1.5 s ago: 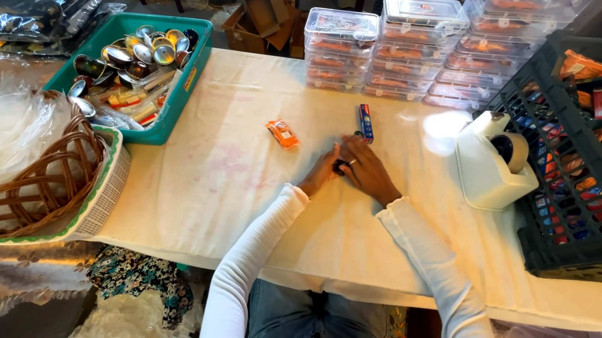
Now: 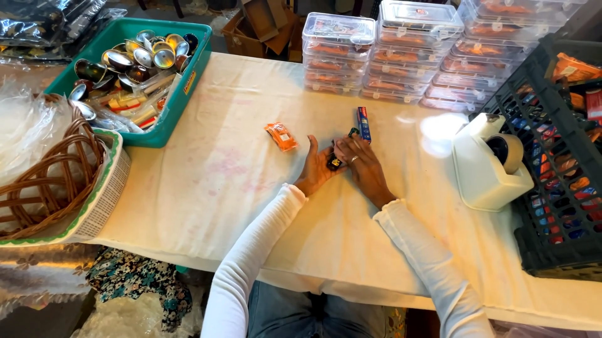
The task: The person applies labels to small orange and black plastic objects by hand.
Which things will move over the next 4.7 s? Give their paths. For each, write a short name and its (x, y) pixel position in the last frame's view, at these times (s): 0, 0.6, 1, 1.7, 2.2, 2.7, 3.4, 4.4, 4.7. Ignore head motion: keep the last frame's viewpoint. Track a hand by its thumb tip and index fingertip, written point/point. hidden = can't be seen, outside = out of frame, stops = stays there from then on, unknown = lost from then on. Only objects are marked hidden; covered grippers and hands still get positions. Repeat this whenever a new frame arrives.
left hand: (307, 135)/(344, 142) (305, 137)/(339, 145) (308, 139)/(344, 146) (307, 136)/(341, 143) (331, 147)/(339, 143) stops
right hand: (348, 159)/(339, 143) (339, 168)/(330, 158) (337, 165)/(331, 156) (348, 158)/(344, 145) (341, 164)/(342, 154) (338, 170)/(340, 163) (339, 166)/(344, 157) (334, 170)/(339, 160) (333, 172)/(339, 162)

